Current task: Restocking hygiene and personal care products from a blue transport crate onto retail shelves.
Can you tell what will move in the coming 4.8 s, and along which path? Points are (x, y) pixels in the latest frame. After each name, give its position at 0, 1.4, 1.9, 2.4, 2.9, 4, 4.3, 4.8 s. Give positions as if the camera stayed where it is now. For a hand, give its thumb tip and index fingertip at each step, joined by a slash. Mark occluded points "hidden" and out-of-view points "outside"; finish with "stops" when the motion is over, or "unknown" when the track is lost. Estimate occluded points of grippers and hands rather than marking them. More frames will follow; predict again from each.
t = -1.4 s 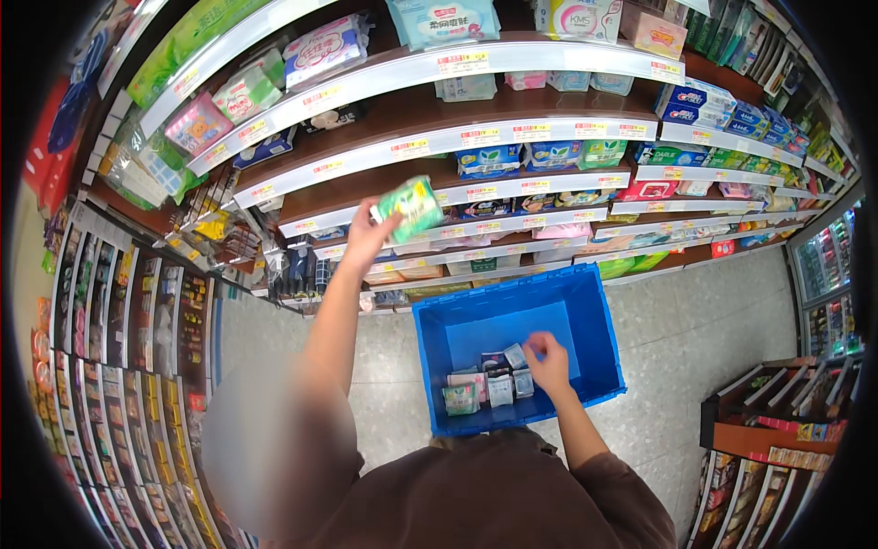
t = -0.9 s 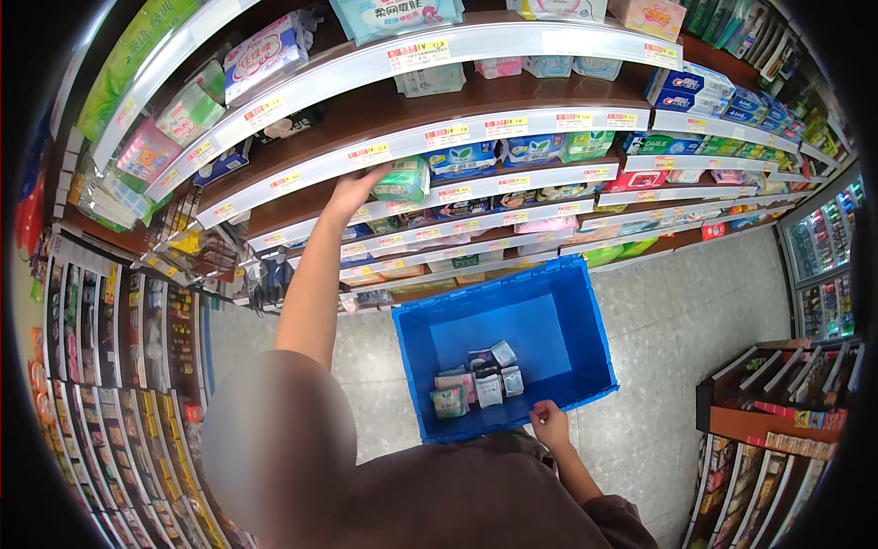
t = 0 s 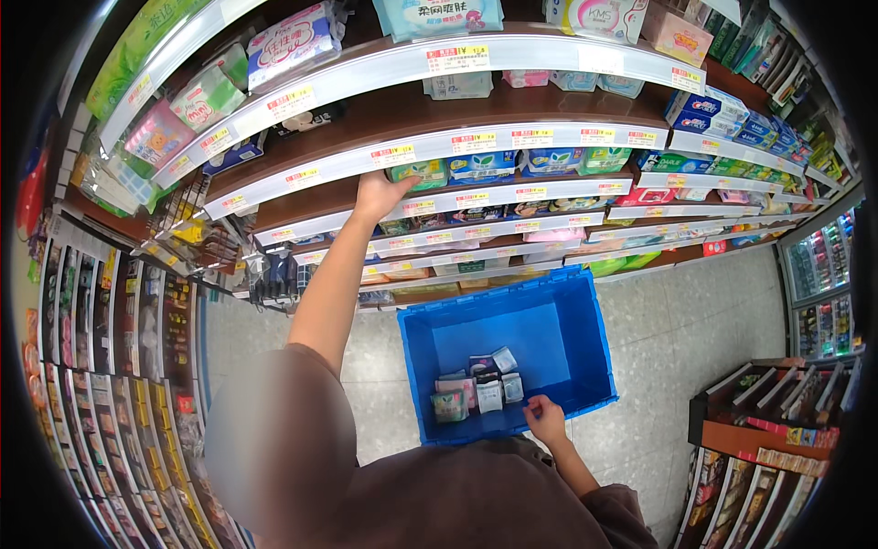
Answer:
green sanitary pad pack with leaf logo: (449, 406) (456, 402) (420, 412) (337, 324) (334, 192) (363, 187) stops
left hand: (419, 179)/(404, 160) (414, 440)/(413, 431) (419, 408)/(426, 393) (326, 315)/(339, 308) (315, 177)/(327, 182) (338, 284)/(337, 278) (412, 453)/(411, 446) (419, 448)/(415, 439)
right hand: (528, 409)/(534, 403) (462, 410)/(472, 387) (438, 403)/(440, 381) (470, 379)/(471, 386) (507, 406)/(508, 405) (495, 401)/(499, 388) (469, 411)/(462, 379) (461, 402)/(466, 368)

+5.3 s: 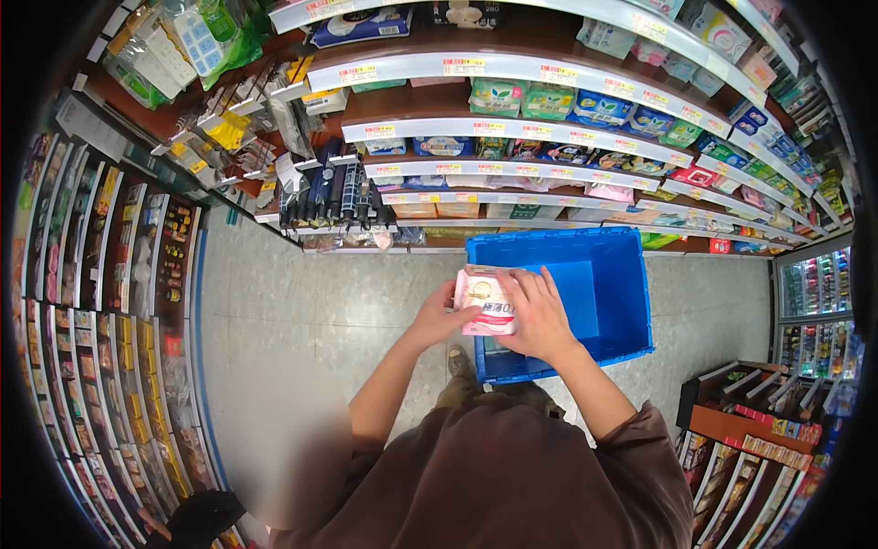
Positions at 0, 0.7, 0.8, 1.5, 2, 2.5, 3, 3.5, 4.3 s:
pink and white sanitary pad pack: (486, 302) (388, 117) (385, 113) (432, 98) (443, 100) stops
light green sanitary pad pack: (495, 344) (495, 344) (495, 344) (495, 344) (495, 344) (495, 344) (495, 344) (497, 336) (535, 304)
left hand: (481, 310)/(469, 281) (354, 100)/(368, 120) (349, 94)/(368, 112) (406, 96)/(408, 92) (423, 108)/(410, 91) (400, 116)/(390, 95) (462, 411)/(461, 404) (477, 404)/(476, 398) (512, 313)/(492, 290)
right hand: (504, 334)/(503, 272) (537, 345)/(549, 325) (538, 346)/(551, 326) (538, 348)/(548, 330) (539, 353)/(548, 335) (543, 339)/(548, 328) (505, 331)/(501, 323) (499, 348)/(495, 325) (538, 299)/(523, 285)

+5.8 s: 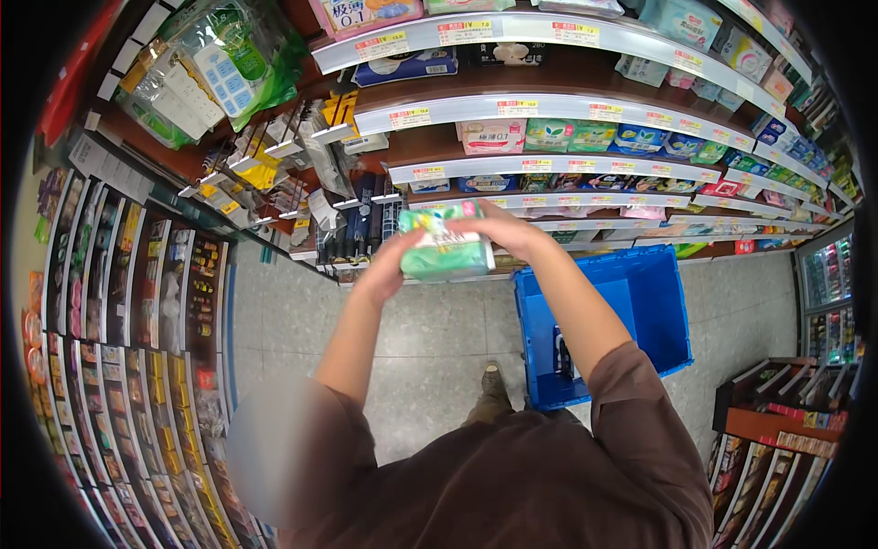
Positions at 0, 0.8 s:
light green sanitary pad pack: (444, 240) (414, 145)
left hand: (420, 230)/(432, 228) (379, 123)/(395, 121)
right hand: (451, 227)/(453, 208) (562, 331)/(565, 329)

